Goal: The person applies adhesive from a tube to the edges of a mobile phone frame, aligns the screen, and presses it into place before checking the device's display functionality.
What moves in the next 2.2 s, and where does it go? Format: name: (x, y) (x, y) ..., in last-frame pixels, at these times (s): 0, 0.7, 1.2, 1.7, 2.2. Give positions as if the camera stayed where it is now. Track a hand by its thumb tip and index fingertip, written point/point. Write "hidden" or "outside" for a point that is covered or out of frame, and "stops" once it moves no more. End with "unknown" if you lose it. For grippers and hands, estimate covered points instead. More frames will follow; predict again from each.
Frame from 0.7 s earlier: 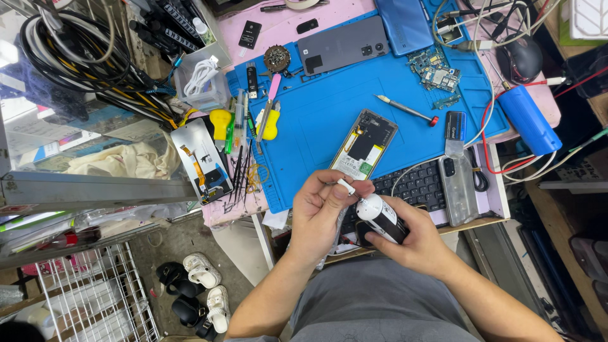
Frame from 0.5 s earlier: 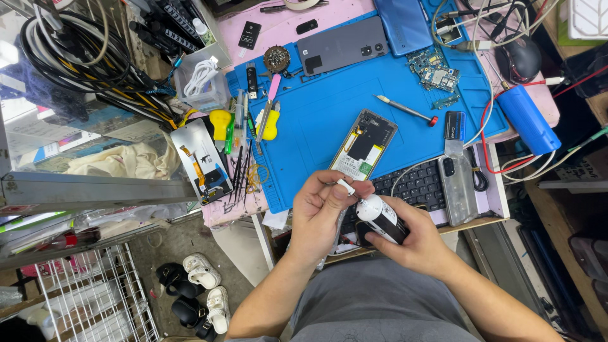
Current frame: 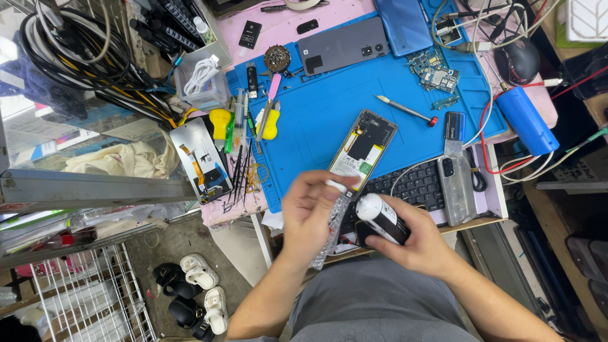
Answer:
black and white adhesive tube: (384, 219) (396, 203) (458, 97) (406, 67) (407, 70)
small white tube cap: (336, 186) (271, 152) stops
left hand: (330, 185)/(333, 175) (357, 224)/(356, 184) (355, 197)/(331, 150) (356, 210)/(327, 158) (357, 208)/(329, 157)
right hand: (372, 241)/(373, 197) (401, 214)/(402, 177) (469, 72)/(452, 82) (405, 39)/(404, 45) (406, 45)/(406, 51)

